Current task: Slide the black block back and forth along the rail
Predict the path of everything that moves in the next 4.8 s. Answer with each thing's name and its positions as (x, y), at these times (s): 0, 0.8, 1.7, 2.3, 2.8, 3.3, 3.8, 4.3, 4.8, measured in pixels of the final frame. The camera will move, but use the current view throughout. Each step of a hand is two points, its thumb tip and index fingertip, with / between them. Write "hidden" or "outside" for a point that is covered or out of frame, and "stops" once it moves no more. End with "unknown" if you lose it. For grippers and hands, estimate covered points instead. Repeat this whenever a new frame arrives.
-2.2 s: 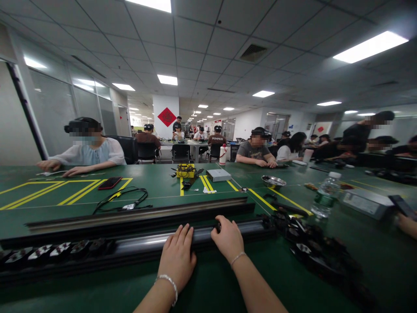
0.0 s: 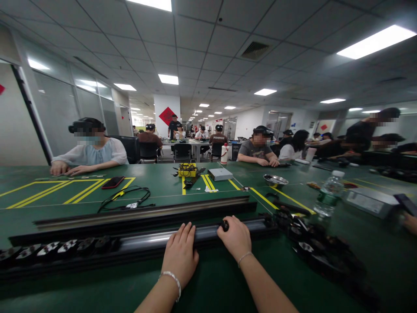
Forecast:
right hand: (223, 227)/(222, 223) (225, 226)/(224, 223) (228, 227)/(225, 220) (229, 227)/(224, 220) (229, 227)/(224, 222) (230, 226)/(223, 223) (230, 225)/(224, 222) (231, 225)/(233, 222) (231, 225)/(233, 226)

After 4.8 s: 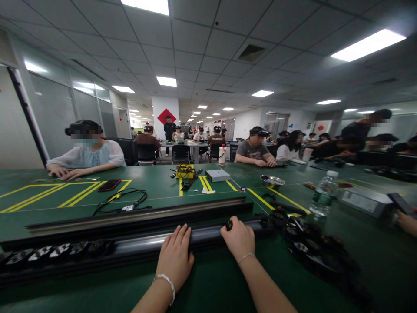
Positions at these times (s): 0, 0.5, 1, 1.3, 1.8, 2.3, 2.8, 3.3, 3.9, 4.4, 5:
small black slider block: (229, 224) (232, 224) (232, 224) (233, 224) (236, 223) (237, 223) (238, 223) (242, 225) (243, 225) stops
right hand: (227, 227)/(229, 227) (230, 226)/(232, 226) (230, 225)/(232, 225) (231, 226)/(233, 225) (233, 225)/(236, 224) (234, 225)/(237, 224) (235, 225)/(237, 224) (236, 225)/(240, 226) (238, 225)/(241, 227) (241, 225)/(244, 226) (242, 224)/(245, 226)

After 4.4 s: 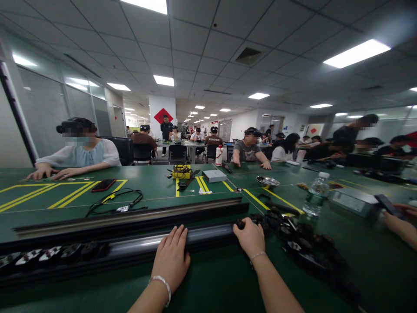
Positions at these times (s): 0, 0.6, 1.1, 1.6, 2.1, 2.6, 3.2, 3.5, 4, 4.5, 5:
small black slider block: (241, 224) (242, 224) (243, 224) (244, 224) (247, 224) (247, 223) (248, 224) stops
right hand: (237, 225)/(240, 226) (238, 225)/(241, 226) (239, 225)/(242, 226) (240, 224)/(243, 225) (243, 224)/(246, 224) (244, 224)/(246, 223) (245, 224)/(248, 224) (246, 223)/(249, 222) stops

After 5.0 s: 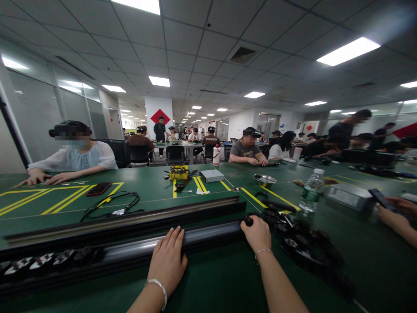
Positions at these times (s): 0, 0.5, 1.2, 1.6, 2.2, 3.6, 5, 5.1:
small black slider block: (249, 222) (249, 221) (250, 220) (251, 220) (254, 219) (259, 219) (271, 216) (272, 216)
right hand: (245, 222)/(248, 220) (245, 222)/(248, 220) (247, 221)/(248, 219) (248, 220)/(251, 216) (251, 220)/(256, 212) (257, 219)/(260, 214) (271, 220)/(273, 212) (272, 221)/(274, 212)

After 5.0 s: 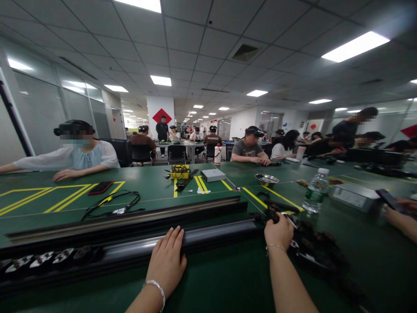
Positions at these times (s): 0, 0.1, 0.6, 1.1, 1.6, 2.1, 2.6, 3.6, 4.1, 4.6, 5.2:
small black slider block: (96, 252) (96, 252) (96, 252) (96, 252) (96, 252) (96, 252) (94, 250) (95, 250) (97, 249) (100, 248) (104, 247)
left hand: (180, 254)/(184, 232) (180, 254)/(184, 232) (180, 254)/(184, 231) (135, 245)/(132, 225) (104, 262)/(101, 247) (105, 264)/(105, 247) (106, 261)/(103, 247) (102, 262)/(104, 252) (103, 261)/(105, 252) (103, 262)/(108, 254) (103, 262)/(108, 258)
right hand: (273, 221)/(276, 213) (274, 221)/(277, 213) (265, 213)/(275, 205) (199, 233)/(197, 221) (201, 232)/(199, 222) (205, 231)/(201, 221) stops

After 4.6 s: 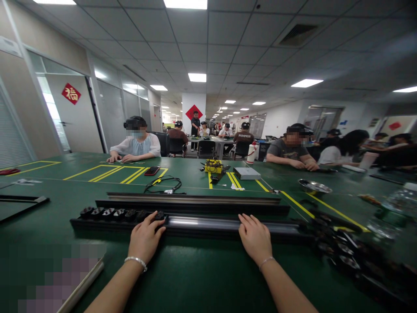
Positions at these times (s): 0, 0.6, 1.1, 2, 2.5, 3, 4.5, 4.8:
small black slider block: (160, 216) (163, 216) (163, 219) (166, 219) (168, 219) stops
left hand: (162, 227)/(164, 222) (162, 227)/(164, 225) (166, 226)/(159, 213) (166, 226)/(163, 216) (167, 227)/(166, 216) stops

